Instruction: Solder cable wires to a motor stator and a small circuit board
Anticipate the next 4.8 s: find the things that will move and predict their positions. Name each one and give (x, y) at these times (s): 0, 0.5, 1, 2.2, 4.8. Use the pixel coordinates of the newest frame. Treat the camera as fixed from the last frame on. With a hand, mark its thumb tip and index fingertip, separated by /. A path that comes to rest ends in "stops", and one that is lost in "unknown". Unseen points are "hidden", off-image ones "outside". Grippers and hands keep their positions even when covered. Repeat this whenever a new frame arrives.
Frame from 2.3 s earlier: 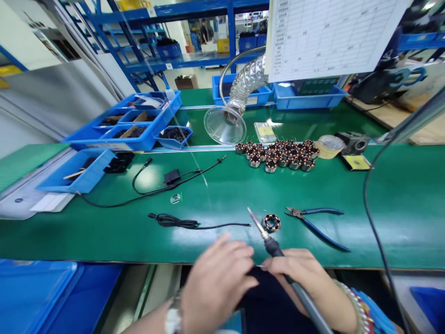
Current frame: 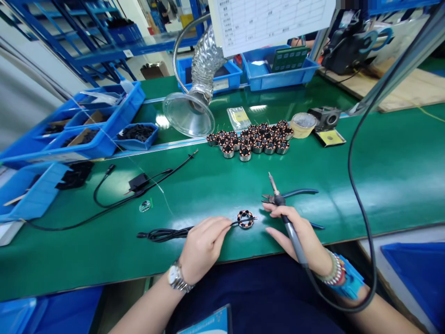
soldering iron: (292, 234) (313, 247) (343, 251) (337, 244) (355, 239)
bundled black cable: (175, 234) (175, 234) (178, 232) (184, 230) (184, 230)
thin solder wire: (160, 188) (165, 189) (181, 175) (180, 176) hidden
left hand: (228, 226)/(233, 224) (225, 226)/(228, 224) (242, 220)/(243, 221) (249, 217)/(248, 221) unknown
right hand: (270, 228)/(272, 216) (289, 234)/(287, 231) (312, 239)/(307, 229) (308, 237)/(303, 226) (318, 228)/(314, 217)

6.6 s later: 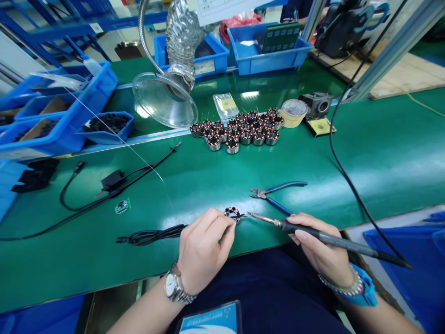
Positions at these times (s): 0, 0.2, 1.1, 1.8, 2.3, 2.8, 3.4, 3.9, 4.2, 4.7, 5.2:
soldering iron: (324, 238) (324, 238) (327, 240) (326, 242) (328, 243) (329, 244) (328, 243) (326, 241) (326, 241) (332, 240) (372, 228)
thin solder wire: (156, 173) (156, 177) (156, 176) (157, 174) (159, 176) (158, 175) (158, 174) (160, 173) (160, 174) (145, 172) (130, 176)
left hand: (232, 225)/(235, 228) (233, 225)/(236, 228) (233, 226)/(235, 228) (235, 225)/(237, 228) (235, 226)/(238, 228) (236, 225)/(238, 228) (235, 224)/(237, 227) (236, 221)/(238, 224) (236, 219)/(239, 222) (211, 213)/(213, 212) (233, 216)/(236, 216)
right hand: (296, 232)/(288, 221) (296, 232)/(288, 221) (297, 233)/(291, 224) (297, 236)/(290, 226) (296, 236)/(290, 227) (297, 236)/(291, 227) (299, 236)/(291, 227) (295, 234)/(290, 223) (297, 234)/(289, 224) (301, 232)/(295, 222) (337, 218)/(333, 205)

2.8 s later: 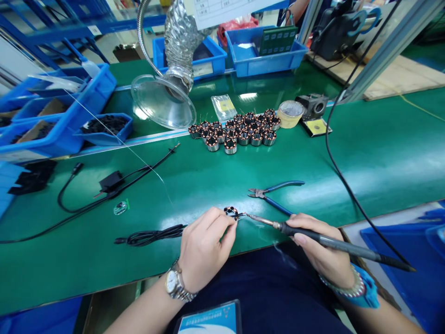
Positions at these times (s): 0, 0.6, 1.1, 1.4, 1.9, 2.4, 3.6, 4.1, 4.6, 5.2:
soldering iron: (324, 240) (323, 239) (322, 238) (322, 238) (327, 237) (366, 224) (306, 224) (304, 227) (251, 251) (247, 250)
bundled black cable: (160, 235) (160, 235) (160, 235) (160, 235) (160, 235) (159, 236) (111, 241) (118, 238) (124, 251) (117, 256)
thin solder wire: (156, 174) (157, 174) (158, 173) (158, 174) (143, 172) (129, 176) (120, 184) (124, 181) (129, 178) (142, 171)
left hand: (234, 224)/(236, 227) (233, 223)/(235, 225) (234, 220)/(236, 222) (234, 218)/(237, 221) (209, 212)/(211, 211) (231, 215)/(234, 215) (195, 218)/(197, 215) (187, 229)/(189, 230) (197, 254)/(200, 255) (204, 246)/(208, 252)
right hand: (294, 233)/(287, 225) (295, 233)/(288, 225) (292, 231)/(287, 221) (293, 232)/(286, 222) (298, 230)/(292, 220) (332, 216)/(329, 202) (283, 214)/(280, 205) (287, 224)/(281, 213) (224, 251)/(219, 235) (219, 249)/(218, 229)

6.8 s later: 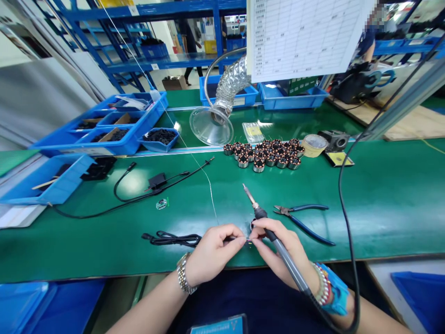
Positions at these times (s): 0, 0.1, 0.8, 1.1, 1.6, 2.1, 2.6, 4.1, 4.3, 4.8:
soldering iron: (280, 247) (281, 247) (275, 255) (299, 237) (312, 223) (311, 193) (308, 192) (305, 190) (306, 191) (309, 193)
bundled black cable: (183, 240) (183, 240) (183, 242) (163, 244) (175, 233) stops
thin solder wire: (208, 178) (208, 178) (210, 179) (209, 167) (209, 163) (202, 167) stops
left hand: (246, 239)/(244, 248) (247, 238)/(244, 247) (243, 229)/(241, 240) (239, 210)/(234, 217) (247, 212)/(245, 217) stops
right hand: (258, 241)/(254, 226) (258, 240)/(254, 225) (253, 246)/(251, 235) (272, 227)/(274, 213) (287, 216)/(280, 202) (285, 195)/(282, 197) (282, 195)/(279, 198) (278, 194)/(275, 196) (281, 192)/(278, 195) (289, 189)/(285, 190)

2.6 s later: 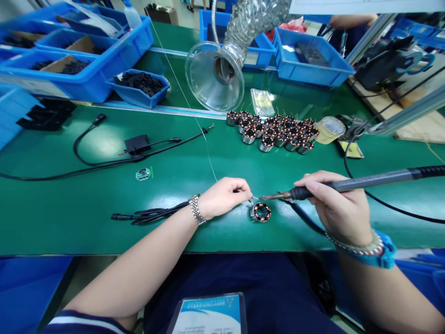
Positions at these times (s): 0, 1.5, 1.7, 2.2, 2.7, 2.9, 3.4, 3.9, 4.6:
soldering iron: (348, 185) (345, 182) (348, 183) (355, 187) (287, 205) (286, 205) (283, 212) (282, 213) (285, 217)
bundled black cable: (159, 213) (158, 214) (158, 214) (158, 214) (155, 216) (154, 217) (149, 218) stops
thin solder wire: (202, 133) (203, 132) (203, 132) (203, 132) (200, 135) (194, 140) (196, 134) (193, 135) (190, 138)
right hand: (307, 183)/(300, 186) (301, 181)/(297, 183) (307, 180)/(301, 183) (322, 178)/(315, 178) (260, 200)/(260, 184) (260, 198)/(257, 183) (262, 204)/(256, 190) (261, 204)/(253, 191) (263, 205)/(262, 192)

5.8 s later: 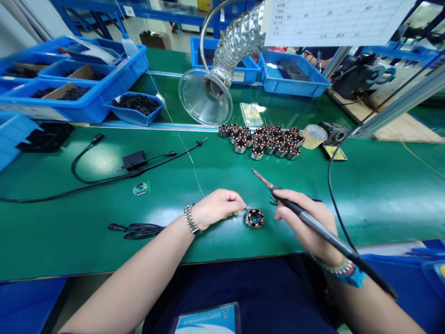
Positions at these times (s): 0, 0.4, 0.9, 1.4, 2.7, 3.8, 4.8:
soldering iron: (309, 221) (339, 213) (333, 213) (331, 211) (329, 211) (276, 216) (274, 221)
right hand: (279, 208)/(274, 195) (296, 209)/(286, 205) (290, 208)/(280, 205) (290, 209)/(280, 206) (288, 209)/(278, 206) (254, 210)/(249, 199) (253, 216)/(246, 201)

